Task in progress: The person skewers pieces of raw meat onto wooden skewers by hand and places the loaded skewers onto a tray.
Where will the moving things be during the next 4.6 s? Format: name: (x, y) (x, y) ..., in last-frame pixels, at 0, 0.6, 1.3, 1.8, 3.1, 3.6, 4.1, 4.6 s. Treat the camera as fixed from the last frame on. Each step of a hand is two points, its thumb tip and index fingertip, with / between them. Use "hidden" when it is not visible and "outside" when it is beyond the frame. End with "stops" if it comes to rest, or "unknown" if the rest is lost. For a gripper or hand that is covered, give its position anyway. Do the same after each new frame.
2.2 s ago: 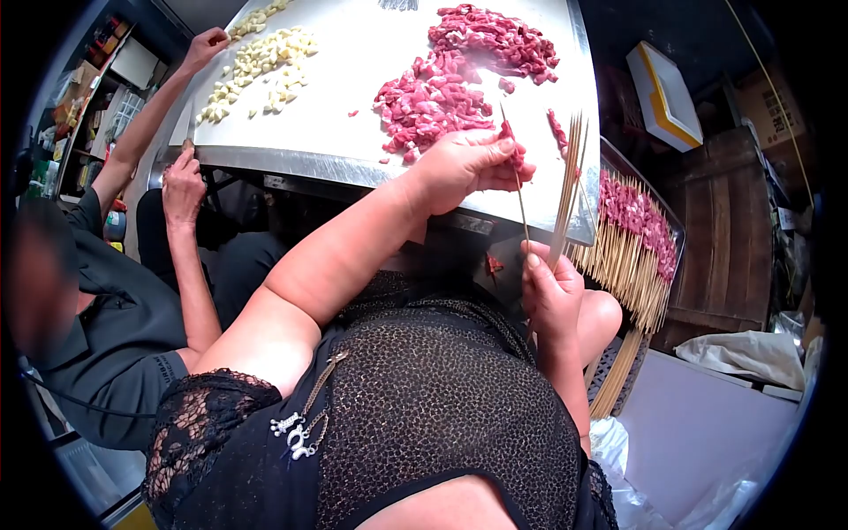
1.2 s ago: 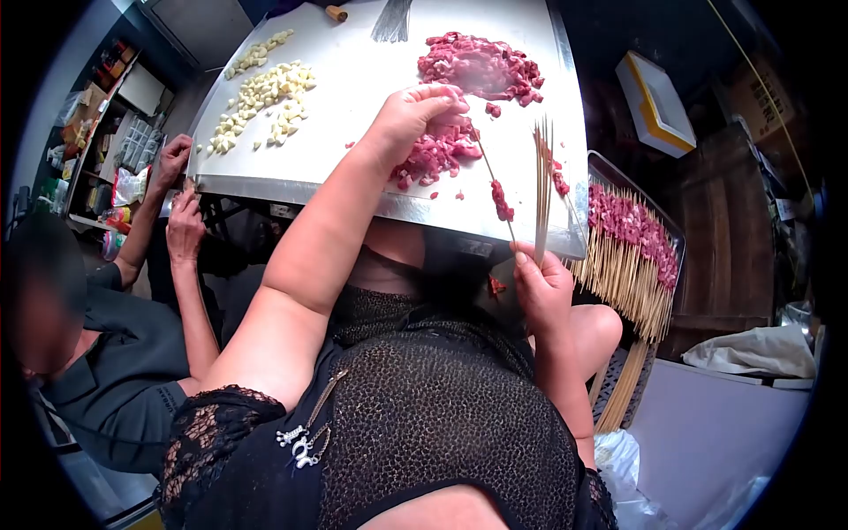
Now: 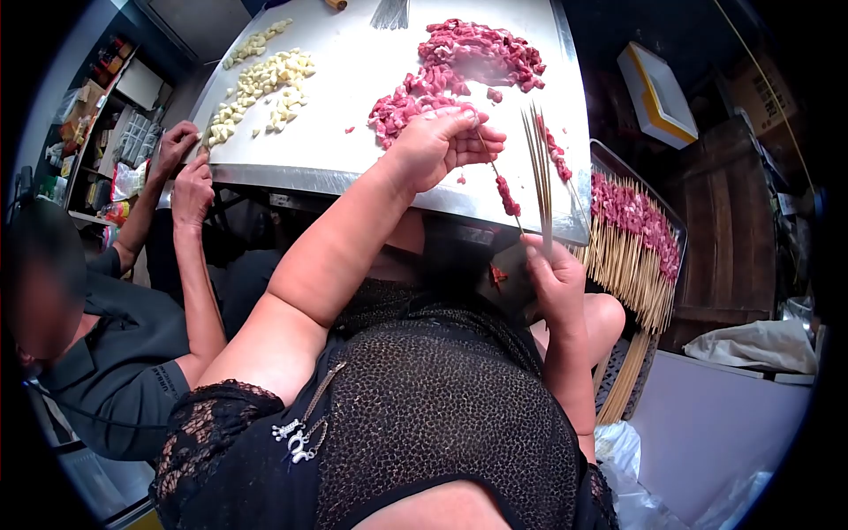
bundle of bare wooden skewers: (543, 185) (548, 195) (546, 193) (536, 195) (557, 189) (567, 195) (581, 196) (568, 193)
wooden skewer: (502, 185) (498, 190) (500, 191) (492, 200) (509, 173) (524, 178) (536, 179) (523, 176)
dark red piece of raw meat: (507, 196) (509, 210) (506, 207) (495, 215) (514, 195) (526, 197) (538, 199) (527, 198)
pale pink strip of raw meat: (469, 117) (459, 106) (470, 123) (478, 148) (505, 158) (520, 160) (533, 163) (519, 162)
left hand: (469, 113)/(488, 120) (454, 99)/(476, 100) (469, 118)/(487, 123) (471, 132)/(494, 140) (416, 87)/(424, 85) (422, 84)/(434, 76) (471, 113)/(463, 108) (451, 77)/(465, 86)
right hand: (533, 249)/(528, 238) (532, 262)/(525, 252) (524, 259)/(519, 248) (510, 265)/(505, 252) (528, 246)/(522, 236) (536, 250)/(529, 239) (547, 254)/(541, 241) (538, 250)/(532, 240)

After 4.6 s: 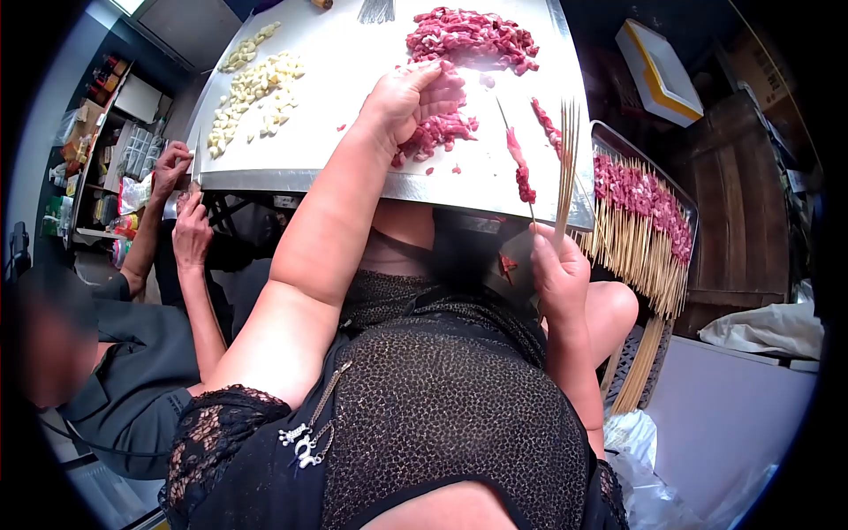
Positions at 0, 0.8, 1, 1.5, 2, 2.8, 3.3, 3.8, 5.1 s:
bundle of bare wooden skewers: (567, 176) (537, 181) (544, 183) (542, 179) (555, 169) (561, 170) (556, 159) (540, 165) (596, 154)
wooden skewer: (519, 162) (490, 172) (492, 171) (495, 169) (501, 164) (513, 166) (511, 167) (505, 174) (548, 152)
dark red piece of raw meat: (525, 184) (498, 196) (500, 194) (498, 189) (506, 185) (521, 188) (513, 176) (507, 190) (551, 158)
pale pink strip of raw meat: (514, 147) (483, 160) (484, 156) (488, 151) (493, 146) (503, 152) (505, 152) hidden (540, 138)
small piece of raw meat: (444, 69) (457, 90) (460, 91) (468, 95) (478, 104) (489, 121) (499, 133) hidden (534, 117)
left hand: (436, 65)/(451, 72) (451, 87)/(455, 75) (454, 90)/(454, 77) (460, 94)/(462, 81) (457, 79)/(471, 77) (462, 96)/(486, 98) (497, 118)/(520, 130) (495, 111)/(514, 124) (463, 86)/(456, 78)
right hand: (539, 239)/(532, 228) (519, 246)/(512, 235) (519, 246)/(513, 235) (515, 244)/(509, 233) (525, 245)/(519, 231) (548, 245)/(541, 233) (533, 228)/(526, 217) (517, 235)/(510, 223) (577, 230)/(559, 230)

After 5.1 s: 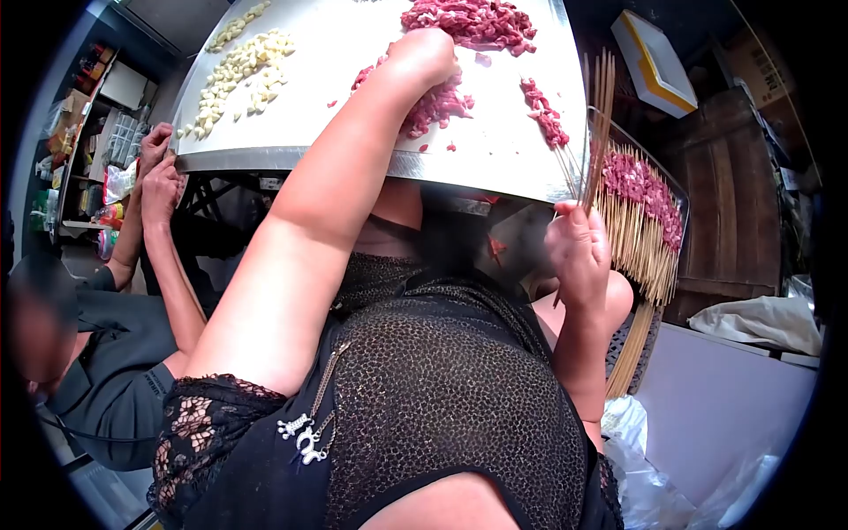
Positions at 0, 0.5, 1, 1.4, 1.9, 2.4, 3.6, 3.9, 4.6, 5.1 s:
bundle of bare wooden skewers: (598, 135) (547, 142) (559, 150) (557, 156) (556, 159) (556, 156) (571, 151) (562, 150) (551, 159) (543, 159)
wooden skewer: hidden (523, 139) (514, 146) (512, 154) (511, 159) (509, 152) (525, 147) (516, 146) (507, 154) (498, 155)
red piece of raw meat: hidden (465, 45) (481, 65) (480, 74) (489, 104) (491, 99) (531, 174) (524, 174) (515, 182) (509, 185)
pink piece of raw meat: hidden hidden hidden hidden hidden hidden hidden (465, 56) (476, 88) (471, 89)
left hand: (460, 64)/(453, 55) (454, 36)/(464, 38) (480, 72)/(478, 61) (481, 76)/(481, 62) (501, 108)/(502, 95) (480, 82)/(495, 84) (464, 93)/(463, 89) (464, 50)/(471, 56) (470, 71)/(470, 72) (466, 73)/(463, 62)
right hand: (578, 210)/(559, 210) (539, 208)/(524, 206) (537, 216)/(532, 202) (542, 223)/(537, 211) (537, 223)/(530, 215) (534, 218)/(528, 208) (543, 213)/(536, 201) (537, 212)/(530, 201) (529, 217)/(522, 207) (522, 219)/(517, 210)

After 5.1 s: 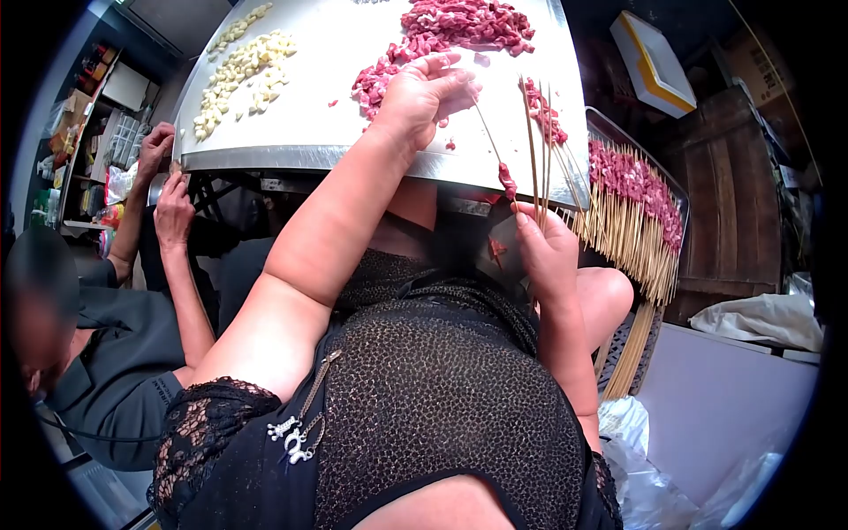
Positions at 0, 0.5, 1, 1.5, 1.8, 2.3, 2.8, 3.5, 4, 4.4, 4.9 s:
bundle of bare wooden skewers: (541, 156) (546, 152) (565, 148) (550, 151) (549, 153) (556, 147) (561, 136) (545, 139) (542, 155) (540, 124) (555, 103)
wooden skewer: (497, 152) (504, 154) (518, 146) (502, 153) (504, 153) (508, 149) (510, 138) (495, 143) (493, 157) (494, 135) (514, 103)
red piece of raw meat: (507, 182) (516, 183) (527, 171) (512, 181) (513, 182) (514, 176) (518, 163) (504, 170) (503, 182) (501, 156) (523, 130)
pink piece of raw meat: (469, 87) (472, 91) (496, 88) (480, 98) (482, 97) (495, 98) (498, 111) (481, 117) (481, 130) (494, 137) (516, 109)
left hand: (464, 72)/(461, 61) (465, 77)/(463, 62) (460, 51)/(446, 47) (478, 75)/(491, 86) (478, 79)/(493, 86) (485, 78)/(506, 84) (485, 81)/(498, 76) (436, 55)/(484, 69) (467, 90)/(490, 95) (492, 111)/(512, 121) (415, 25)/(409, 26)
right hand: (521, 215)/(515, 207) (535, 217)/(532, 208) (538, 208)/(533, 198) (529, 214)/(522, 205) (526, 218)/(522, 204) (527, 215)/(520, 203) (532, 202)/(525, 191) (520, 208)/(513, 196) (517, 217)/(510, 206) (513, 189)/(506, 179) (533, 162)/(529, 155)

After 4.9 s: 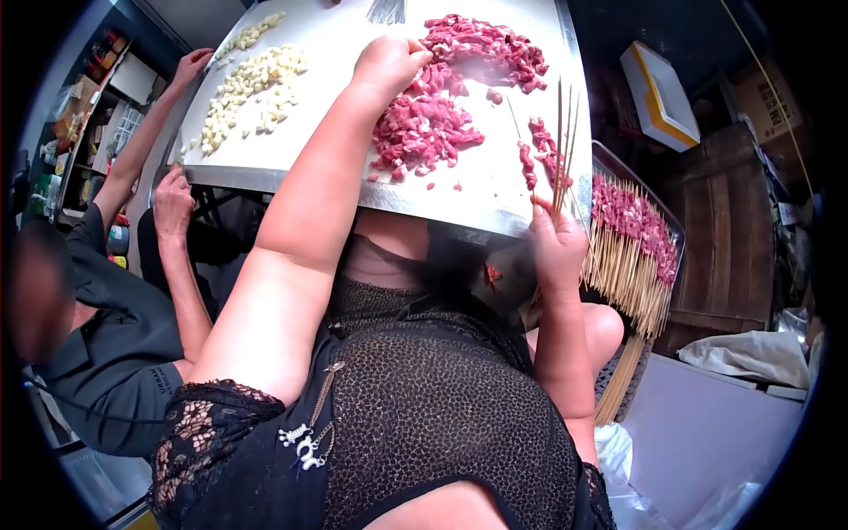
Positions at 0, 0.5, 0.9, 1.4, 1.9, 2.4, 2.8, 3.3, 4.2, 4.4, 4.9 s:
bundle of bare wooden skewers: (564, 151) (562, 160) (538, 162) (545, 177) (568, 183) (577, 177) (561, 172) (563, 186) (552, 189) (548, 190) (579, 179)
wooden skewer: (523, 148) (522, 150) (496, 161) (498, 172) (525, 176) (535, 167) (518, 167) (521, 179) (507, 183) (510, 194) (535, 185)
red piece of raw meat: (530, 176) (529, 178) (506, 190) (510, 203) (535, 209) (541, 198) (525, 199) (527, 209) (518, 218) (520, 218) (545, 220)
pink piece of raw meat: (525, 155) (524, 156) (499, 169) (502, 183) (528, 186) (538, 177) (520, 177) (522, 186) (511, 193) (512, 198) (537, 193)
small piece of raw meat: hidden (465, 71) (471, 92) (468, 115) hidden hidden hidden hidden hidden hidden hidden
small piece of raw meat: hidden hidden hidden hidden hidden hidden (466, 72) (468, 75) (479, 106) (486, 127) (518, 126)
left hand: (431, 58)/(424, 57) (464, 69)/(467, 66) (465, 93)/(480, 90) (464, 106)/(477, 104) (449, 95)/(462, 85) (459, 88)/(463, 84) (464, 73)/(474, 80) (468, 83)/(471, 79) (470, 106)/(481, 100) (475, 113)/(488, 108) (517, 125)/(531, 126)
right hand: (537, 210)/(534, 201) (537, 211)/(532, 200) (517, 224)/(513, 215) (525, 236)/(520, 227) (546, 242)/(542, 233) (549, 234)/(544, 222) (534, 234)/(528, 224) (535, 244)/(531, 232) (529, 253)/(523, 244) (538, 255)/(537, 244) (557, 266)/(554, 254)

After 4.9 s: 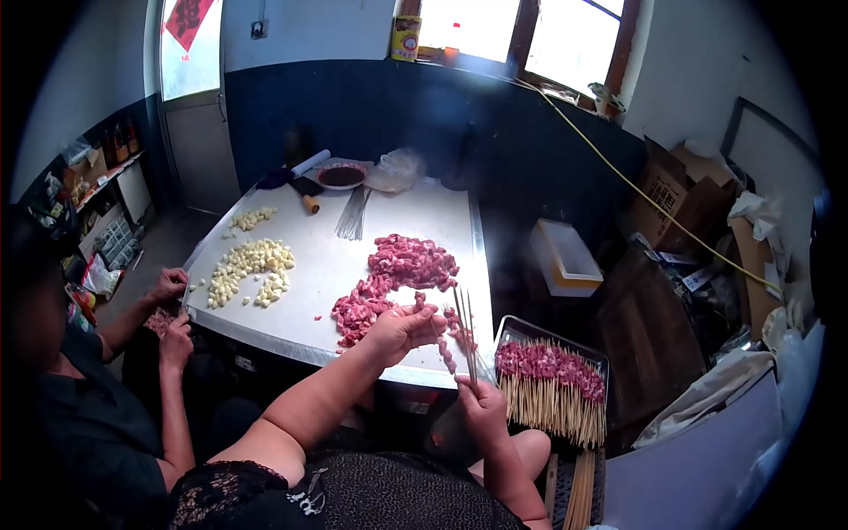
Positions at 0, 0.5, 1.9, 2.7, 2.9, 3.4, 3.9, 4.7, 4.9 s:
bundle of bare wooden skewers: (466, 334) (478, 343) (449, 337) (471, 341) (463, 333) (438, 335) (471, 335) (433, 337) (438, 339)
wooden skewer: (443, 344) (449, 345) (423, 341) (438, 344) (434, 339) (419, 341) (457, 345) stops
red piece of raw meat: (449, 362) (463, 367) (432, 365) (443, 366) (437, 356) hidden hidden hidden hidden
pink piece of raw meat: (443, 347) (456, 351) (423, 349) (437, 348) (432, 342) hidden hidden hidden hidden
small piece of raw meat: (427, 310) (435, 303) (398, 299) (423, 302) (421, 312) hidden hidden hidden hidden
small piece of raw meat: hidden hidden hidden hidden hidden hidden hidden (393, 280) (402, 297)
left hand: (425, 309)/(435, 309) (432, 299)/(441, 296) (391, 296)/(403, 293) (415, 303)/(428, 298) (419, 311)/(431, 309) (404, 298)/(415, 303) (401, 286)/(405, 284) (387, 276)/(395, 279) (394, 281)/(402, 287)
right hand: (462, 387)/(459, 381) (478, 393)/(475, 384) (446, 390)/(442, 382) (453, 391)/(447, 385) (447, 377)/(440, 372) (435, 379)/(432, 374) (471, 380)/(470, 373) (441, 385)/(437, 393) (446, 385)/(441, 388)

